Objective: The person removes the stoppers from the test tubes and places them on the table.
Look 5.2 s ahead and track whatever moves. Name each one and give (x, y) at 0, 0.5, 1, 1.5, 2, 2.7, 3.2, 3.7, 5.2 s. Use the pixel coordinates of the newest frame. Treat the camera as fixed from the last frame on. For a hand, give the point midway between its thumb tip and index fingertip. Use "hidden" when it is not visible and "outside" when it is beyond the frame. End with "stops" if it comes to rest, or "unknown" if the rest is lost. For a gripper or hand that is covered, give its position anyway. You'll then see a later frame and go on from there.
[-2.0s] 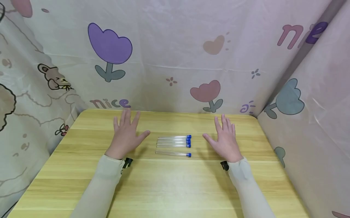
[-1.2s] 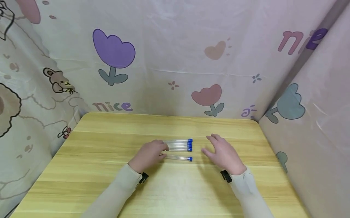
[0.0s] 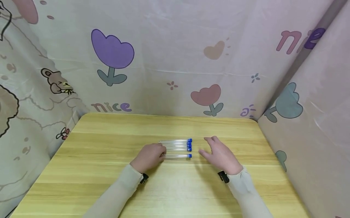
clear test tube: (172, 156) (171, 145) (173, 143) (172, 145) (168, 147) stops
blue stopper: (190, 156) (192, 144) (194, 141) (194, 144) (189, 145) (189, 146) (188, 146) (188, 149) (188, 152)
left hand: (160, 158) (159, 147) (161, 147) (164, 150) stops
right hand: (199, 145) (191, 138) (191, 141) (190, 147) (185, 147) (185, 149) (185, 149) (184, 152) (183, 155)

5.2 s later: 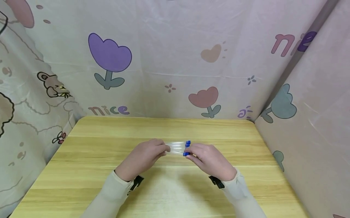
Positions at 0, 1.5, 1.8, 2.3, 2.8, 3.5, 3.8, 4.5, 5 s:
blue stopper: (186, 154) (187, 150) (188, 150) (188, 150) (188, 150) (187, 150) (187, 150) (190, 148) (192, 146)
right hand: (182, 157) (182, 153) (183, 153) (183, 153) (183, 153) (182, 154) (182, 154) (186, 151) (186, 149)

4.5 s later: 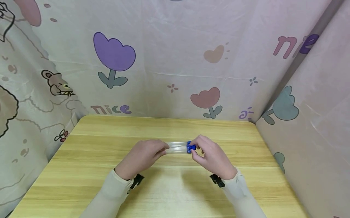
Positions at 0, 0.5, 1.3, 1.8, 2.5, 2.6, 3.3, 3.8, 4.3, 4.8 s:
clear test tube: (168, 149) (167, 148) (167, 148) (167, 149) (167, 148) (166, 147) (168, 144) (168, 144) (171, 154) (172, 158)
blue stopper: (192, 147) (195, 146) (218, 149) (219, 152) (218, 153) (218, 153) hidden hidden hidden hidden
left hand: (163, 153) (162, 152) (163, 153) (163, 154) (162, 153) (161, 152) (160, 149) (162, 150) (166, 157) (168, 158)
right hand: (188, 151) (188, 148) (213, 151) (214, 155) (214, 143) (211, 141) (201, 142) (200, 144) (199, 148) (199, 149)

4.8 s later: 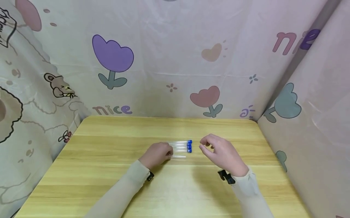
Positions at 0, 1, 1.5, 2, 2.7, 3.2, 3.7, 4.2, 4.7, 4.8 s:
clear test tube: (173, 151) (173, 151) (173, 151) (173, 151) (174, 151) (174, 149) (175, 142) (175, 141) (172, 143) (171, 143)
blue stopper: (190, 151) (190, 151) (190, 151) (190, 151) (190, 150) (192, 148) (195, 140) (196, 141) (193, 142) (191, 142)
left hand: (168, 157) (152, 144) (155, 147) (157, 151) (158, 153) (157, 151) (155, 144) (154, 144) (158, 146) (159, 146)
right hand: (198, 148) (198, 147) (199, 145) (198, 146) (199, 145) (199, 145) (195, 143) (192, 144) (189, 146) (188, 146)

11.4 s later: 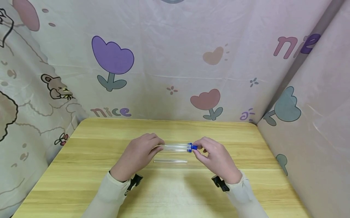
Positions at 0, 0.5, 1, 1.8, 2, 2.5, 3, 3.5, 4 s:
clear test tube: (171, 147) (170, 147) (169, 146) (170, 151) (170, 154) (171, 157) stops
left hand: (160, 149) (159, 149) (158, 148) (161, 154) (161, 156) (162, 158) (163, 157) (162, 155) (159, 141)

